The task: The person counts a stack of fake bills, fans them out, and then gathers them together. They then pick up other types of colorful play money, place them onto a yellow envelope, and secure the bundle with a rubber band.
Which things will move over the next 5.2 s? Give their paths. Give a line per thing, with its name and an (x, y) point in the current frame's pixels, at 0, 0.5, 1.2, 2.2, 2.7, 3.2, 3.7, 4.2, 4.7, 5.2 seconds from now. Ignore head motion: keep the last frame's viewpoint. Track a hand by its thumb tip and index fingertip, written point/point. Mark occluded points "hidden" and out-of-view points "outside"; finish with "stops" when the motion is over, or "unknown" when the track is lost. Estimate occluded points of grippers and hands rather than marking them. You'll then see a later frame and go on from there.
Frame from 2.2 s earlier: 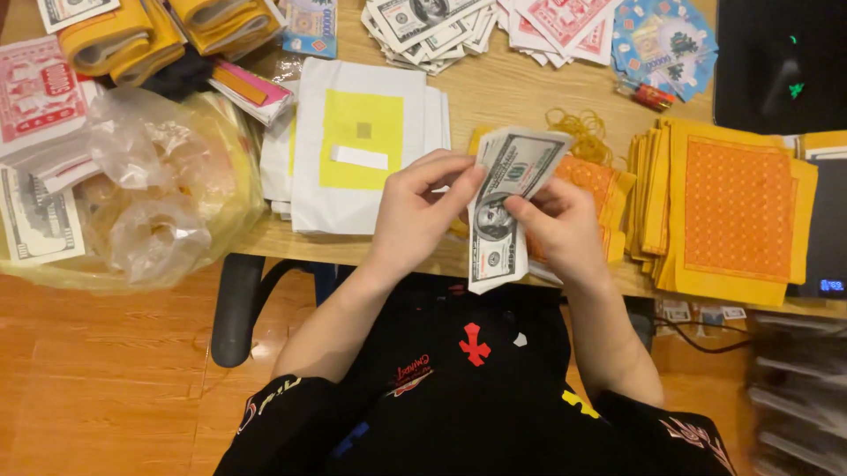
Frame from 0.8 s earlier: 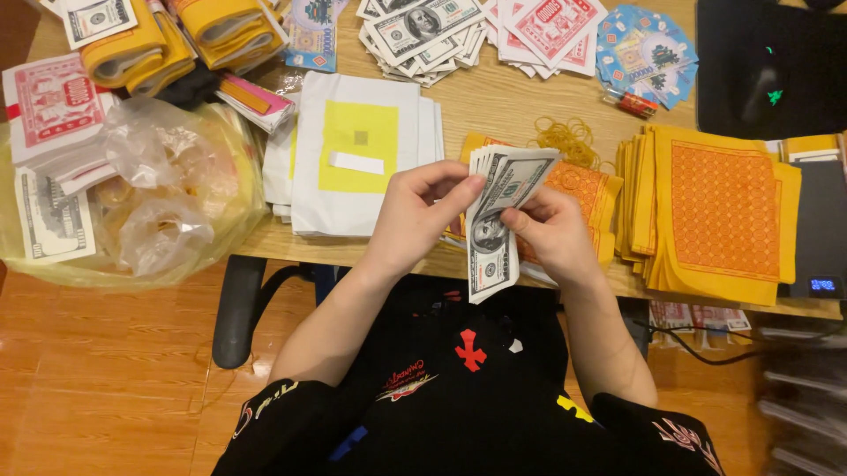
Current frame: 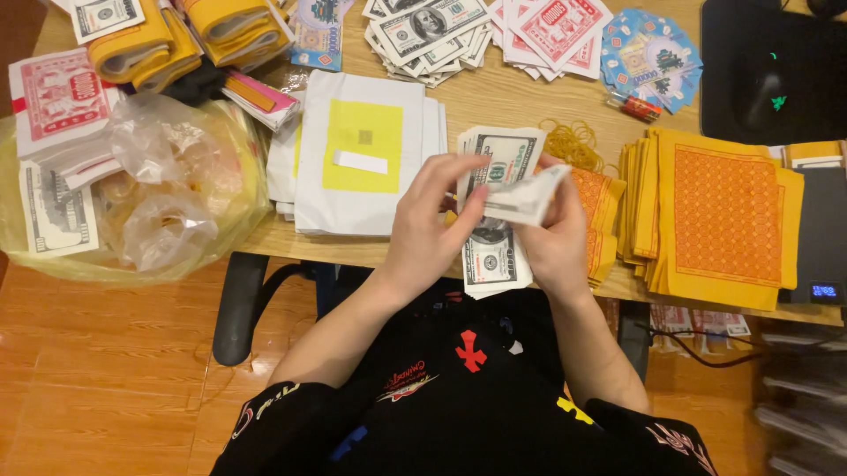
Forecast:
stack of fake dollar bills: (510, 205) (479, 223) (233, 11) outside stops
small batch of fake dollar bills: (495, 245) (490, 177) outside (440, 29) (440, 29) (440, 29) (440, 29) (440, 29) (491, 48) (549, 69)
yellow and orange patterned paper packet: (594, 212) (594, 212) (594, 212) (538, 196) (539, 200) (538, 205) (518, 218) (529, 233) (562, 246) (610, 143)
left hand: (483, 193)/(476, 151) (480, 223)/(485, 206) (290, 55)/(277, 39) (510, 275)/(530, 227) (510, 266)/(525, 233) (506, 264)/(517, 237) (509, 275)/(511, 247) (509, 192)/(519, 171) unknown
right hand: (503, 207)/(540, 152) (485, 178)/(481, 140) (455, 16)/(453, 24) (570, 182)/(563, 164) (569, 180)/(571, 157) (539, 157)/(542, 146) (531, 249)/(532, 244) (539, 247)/(539, 208) (566, 254)/(566, 236) (608, 165)/(609, 159)

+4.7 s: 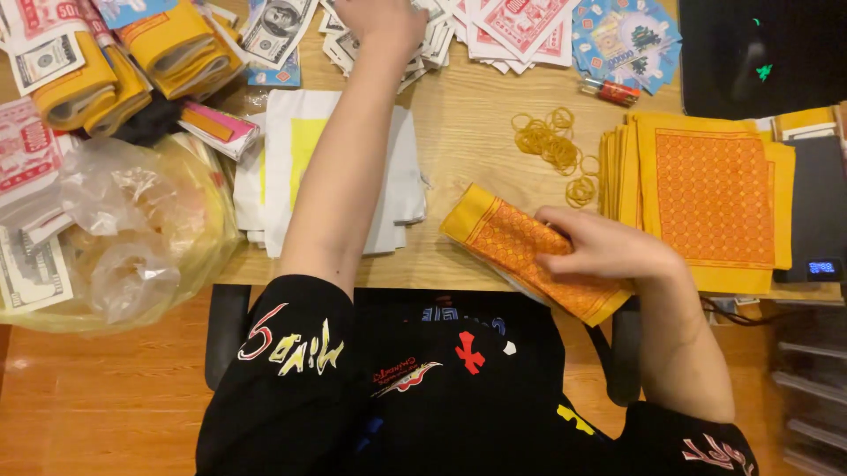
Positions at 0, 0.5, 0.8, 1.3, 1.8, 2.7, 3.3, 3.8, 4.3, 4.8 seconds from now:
small batch of fake dollar bills: (439, 57) (500, 77) (541, 90) hidden hidden hidden hidden hidden hidden hidden
yellow and orange patterned paper packet: (533, 254) (577, 142) (565, 107) (485, 98) (452, 142) (457, 164) (411, 164) (423, 182) (403, 110) (425, 141)
blue play banknote: (627, 44) (627, 44) (627, 44) (627, 44) (620, 37) (515, 129) (414, 176) (423, 192) (414, 129) (438, 162)
red and white play banknote: (520, 20) (520, 20) (520, 20) (520, 20) (520, 20) (520, 20) (520, 20) (516, 13) (521, 86) (528, 150)
right hand: (540, 261)/(540, 241) (576, 164)/(579, 157) (533, 122)/(551, 91) (524, 117)/(505, 66) (651, 53)/(637, 32) (530, 117)/(506, 105) (505, 92)/(471, 51) (547, 44)/outside (505, 96)/(501, 87) (462, 183)/(497, 141)

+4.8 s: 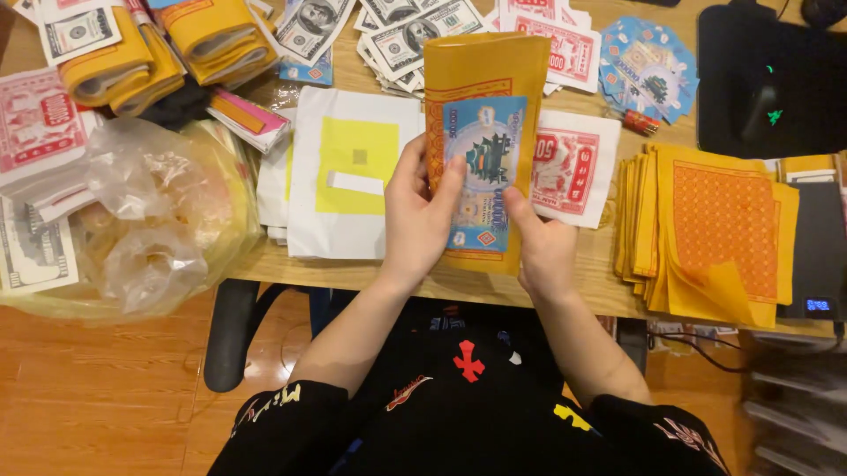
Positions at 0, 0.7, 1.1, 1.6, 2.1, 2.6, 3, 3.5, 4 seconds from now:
yellow and orange patterned paper packet: (479, 152) (478, 151) (503, 187) (457, 193) (469, 202) (496, 210) (495, 222) (493, 222) (487, 201)
blue play banknote: (479, 173) (489, 157) (502, 210) (468, 208) (476, 216) (500, 227) (494, 240) (493, 243) (492, 223)
red and white play banknote: (566, 169) (487, 197) (511, 211) (466, 207) (475, 218) (500, 222) (498, 241) (495, 245) (491, 218)
yellow rubber band: hidden hidden hidden hidden (592, 145) (543, 200) (537, 218) (536, 231) (534, 204)
left hand: (459, 159)/(445, 127) (479, 171)/(472, 132) (510, 195)/(493, 162) (463, 185)/(463, 170) (476, 197)/(478, 185) (504, 196)/(501, 196) (507, 214)/(504, 206) (498, 227)/(494, 212) (503, 205)/(490, 187)
right hand: (498, 196)/(535, 157) (471, 245)/(489, 170) (524, 190)/(527, 188) (592, 126)/(597, 124) (599, 145)/(599, 147) (553, 202)/(548, 204) (532, 214)/(520, 206) (535, 229)/(538, 233) (531, 222)/(545, 177)

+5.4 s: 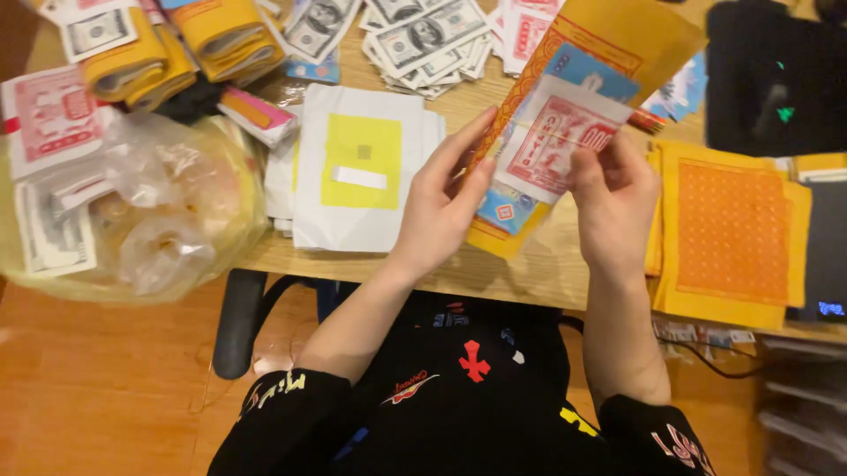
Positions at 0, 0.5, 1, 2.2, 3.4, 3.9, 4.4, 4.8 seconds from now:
yellow and orange patterned paper packet: (562, 119) (299, 56) (124, 13) outside stops
blue play banknote: (553, 135) (326, 69) (118, 10) (90, 4) stops
red and white play banknote: (561, 139) hidden hidden hidden outside stops
white paper sheets with yellow square: (357, 168) (357, 168) (357, 168) (373, 159) (543, 125) (565, 183) (567, 228) (574, 249)
yellow and orange patterned paper sheets: (728, 235) (728, 235) (728, 235) (752, 233) (645, 113) (691, 93) (580, 166) (594, 194)
right hand: (570, 149)/(583, 126) (590, 161)/(582, 143) (769, 161)/(761, 149) (782, 228)/(801, 210) (594, 173)/(627, 123) (657, 168)/(676, 114) (699, 281)/(645, 207) (640, 243)/(635, 208)

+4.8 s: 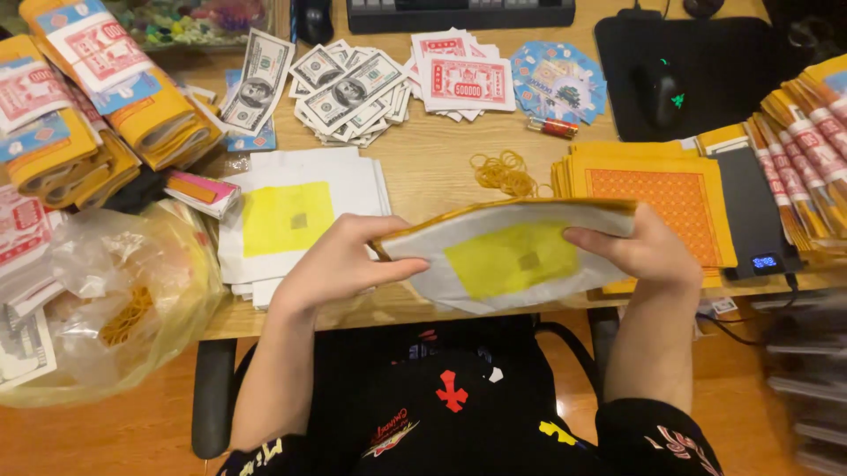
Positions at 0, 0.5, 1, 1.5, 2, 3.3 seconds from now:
white paper sheets with yellow square: (513, 258) (509, 297) (505, 337) (358, 229) (347, 222) (406, 244)
yellow and orange patterned paper sheets: (516, 206) (497, 274) (498, 295) (308, 204) (289, 202) (367, 230)
fake hundred-dollar bill: (352, 91) (352, 91) (352, 91) (345, 87) (330, 86) (367, 225)
left hand: (424, 266)/(413, 244) (410, 273)/(437, 265) (477, 274)/(488, 259) (293, 202)/(306, 199) (267, 203)/(272, 198) (354, 225)/(362, 196)
right hand: (571, 241)/(557, 210) (562, 246)/(541, 247) (520, 230)/(498, 233) (373, 99)/(360, 90) (369, 94)/(351, 87) (563, 99)/(556, 81)

